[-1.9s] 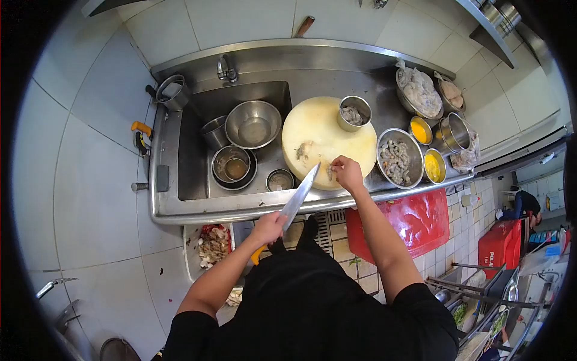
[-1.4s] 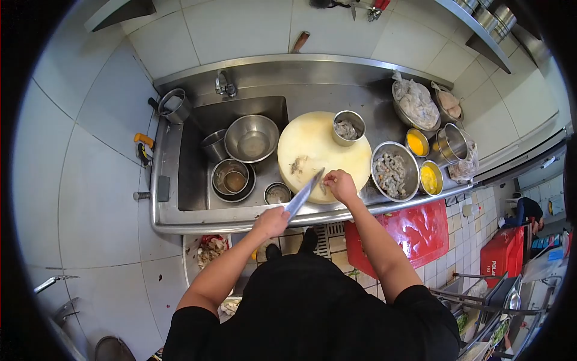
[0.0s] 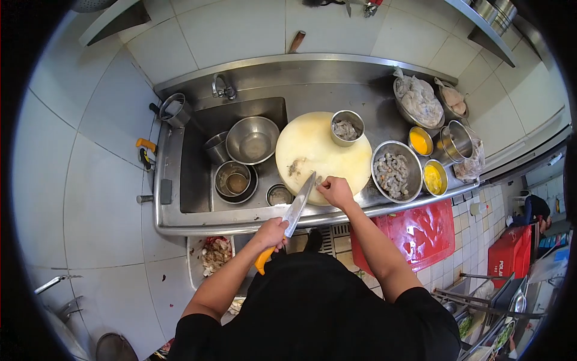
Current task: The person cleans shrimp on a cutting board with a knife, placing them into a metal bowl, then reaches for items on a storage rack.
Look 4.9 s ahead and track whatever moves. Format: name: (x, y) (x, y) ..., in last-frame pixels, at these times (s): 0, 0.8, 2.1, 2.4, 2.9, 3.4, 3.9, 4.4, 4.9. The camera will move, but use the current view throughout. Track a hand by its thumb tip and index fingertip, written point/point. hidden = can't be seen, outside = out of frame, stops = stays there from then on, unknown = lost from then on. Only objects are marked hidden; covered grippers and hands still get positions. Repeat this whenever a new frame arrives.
chef's knife with yellow handle: (289, 221) (278, 198) (277, 195) (286, 196) (281, 192) (295, 215) (299, 208) (290, 227) (277, 229)
raw shrimp: (319, 181) (318, 182) (331, 157) hidden hidden hidden hidden hidden hidden
raw shrimp: hidden hidden hidden hidden (345, 163) (320, 182) (319, 182) (321, 187) (321, 189)
left hand: (289, 223)/(289, 230) (273, 210)/(268, 211) (269, 212)/(264, 212) (276, 213)/(271, 217) (275, 205)/(271, 207) (293, 216)/(297, 222) (298, 209)/(299, 214) (288, 228)/(292, 235) (274, 232)/(276, 238)
right hand: (320, 187)/(326, 187) (321, 188)/(325, 188) (334, 160)/(338, 161) (383, 167)/(389, 169) (346, 167)/(350, 161) (321, 187)/(320, 181) (320, 187)/(322, 180) (324, 183)/(323, 181) (325, 188)/(325, 182)

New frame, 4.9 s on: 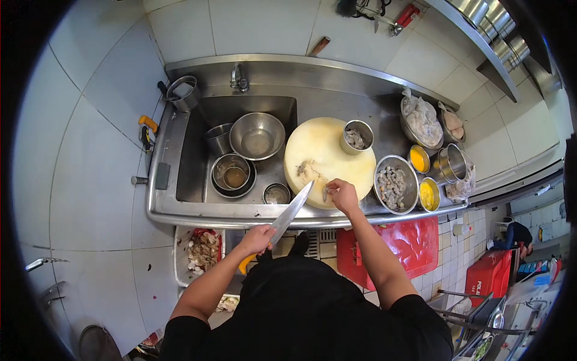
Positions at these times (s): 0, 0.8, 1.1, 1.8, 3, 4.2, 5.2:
chef's knife with yellow handle: (279, 227) (286, 216) (289, 222) (288, 201) (289, 199) (311, 203) (289, 212)
raw shrimp: (325, 192) (321, 183) (322, 182) (322, 182) (370, 137) hidden hidden
left hand: (276, 230)/(276, 237) (284, 220)/(280, 227) (288, 222)/(287, 230) (281, 211)/(275, 213) (281, 211)/(272, 213) (304, 214)/(297, 212) (288, 216)/(283, 219)
right hand: (330, 192)/(331, 186) (324, 191)/(326, 186) (324, 188)/(326, 186) (324, 190)/(325, 188) (375, 141)/(376, 141) (374, 172)/(376, 178) (327, 190)/(328, 185)

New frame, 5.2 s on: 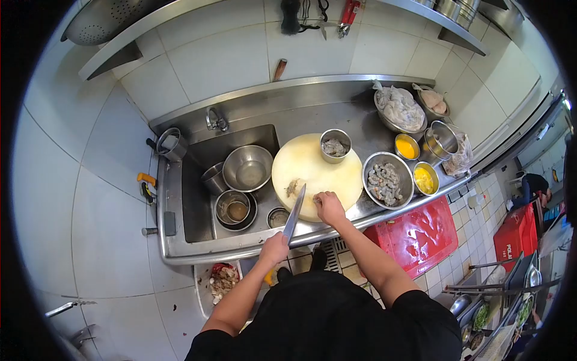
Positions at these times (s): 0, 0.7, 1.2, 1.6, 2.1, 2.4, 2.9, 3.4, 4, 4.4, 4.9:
chef's knife with yellow handle: (288, 232) (293, 230) (280, 256) (279, 238) (289, 242) (289, 236) (289, 242) (288, 227) (285, 225) (290, 226) (280, 216)
left hand: (287, 236)/(284, 240) (293, 229)/(295, 234) (277, 257)/(281, 261) (276, 243)/(278, 248) (288, 243)/(288, 249) (286, 238)/(284, 246) (289, 242)/(289, 250) (288, 230)/(285, 235) (283, 232)/(279, 234) (286, 235)/(281, 238) (279, 227)/(276, 225)
right hand: (319, 203)/(318, 199) (320, 202)/(318, 199) (318, 200)/(317, 195) (317, 202)/(318, 194) (314, 206)/(317, 202) (315, 206)/(317, 200) (313, 206)/(316, 200) (315, 204)/(318, 203) (315, 193)/(320, 194) (380, 189)/(382, 190) (387, 189)/(390, 186)

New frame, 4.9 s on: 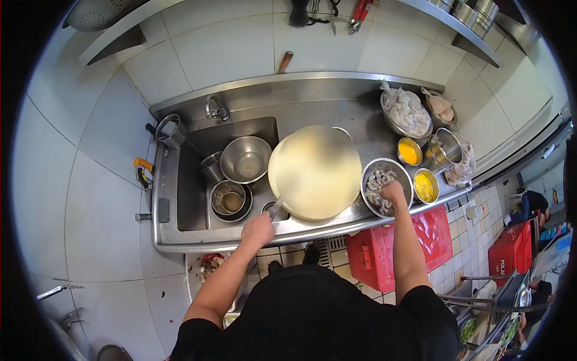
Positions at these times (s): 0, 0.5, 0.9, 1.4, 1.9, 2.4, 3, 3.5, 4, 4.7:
chef's knife with yellow handle: (273, 212) (287, 214) (282, 231) (285, 219) (278, 252) (277, 233) (271, 224) (274, 227) (280, 227) (269, 224)
left hand: (271, 223)/(268, 220) (287, 225)/(284, 223) (282, 232)/(281, 237) (285, 220)/(286, 225) (277, 254)/(278, 260) (276, 234)/(274, 240) (268, 228)/(263, 232) (271, 232)/(268, 235) (277, 231)/(273, 233) (262, 236)/(260, 236)
right hand: (385, 192)/(389, 190) (314, 183)/(318, 171) (307, 206)/(312, 198) (310, 200)/(309, 197) (309, 200)/(311, 197) (312, 200)/(311, 197) (310, 201)/(306, 198) (315, 207)/(317, 202) (318, 206)/(318, 202) (381, 203)/(385, 203)

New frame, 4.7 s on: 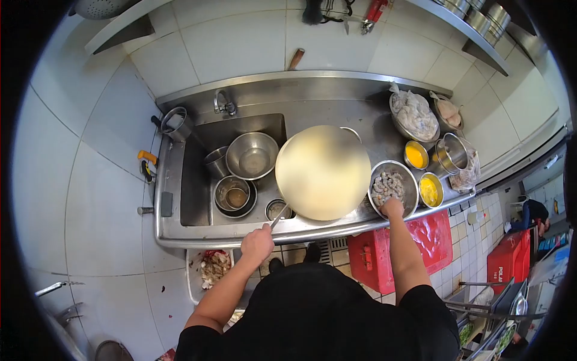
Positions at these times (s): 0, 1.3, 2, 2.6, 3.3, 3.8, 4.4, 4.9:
chef's knife with yellow handle: (275, 222) (286, 229) (290, 223) (284, 229) (276, 233) (280, 231) (283, 233) (279, 211)
left hand: (268, 234)/(265, 234) (285, 230)/(286, 237) (290, 222)/(292, 228) (284, 229)/(286, 235) (275, 236)/(275, 242) (276, 234)/(276, 240) (281, 235)/(278, 240) (270, 231)/(266, 230)
right hand: (386, 205)/(390, 205) (316, 199)/(323, 191) (319, 200)/(319, 196) (318, 198)/(319, 195) (322, 198)/(322, 195) (323, 196)/(324, 185) (321, 208)/(326, 204) (339, 164)/(347, 161)

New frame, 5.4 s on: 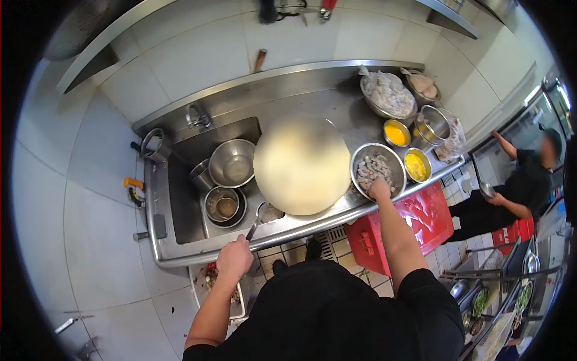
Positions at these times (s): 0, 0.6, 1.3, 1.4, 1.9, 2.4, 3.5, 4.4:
chef's knife with yellow handle: (252, 231) (249, 231) (278, 209) (273, 204) (273, 204) (287, 221) (272, 238) (272, 221)
raw shrimp: hidden hidden (300, 182) (298, 187) (301, 191) stops
left hand: (248, 244)/(244, 245) (245, 244)/(240, 245) (278, 220)/(275, 218) (271, 215)/(268, 215) (272, 217)/(269, 217) (287, 218)/(290, 224) (271, 240)/(273, 245) (270, 226)/(266, 233)
right hand: (372, 186)/(376, 186) (371, 181)/(375, 177) (300, 184)/(305, 168) (299, 190)/(304, 177) (303, 198)/(304, 192) (304, 197)/(302, 191) (307, 195)/(308, 192) (306, 191)/(305, 189)

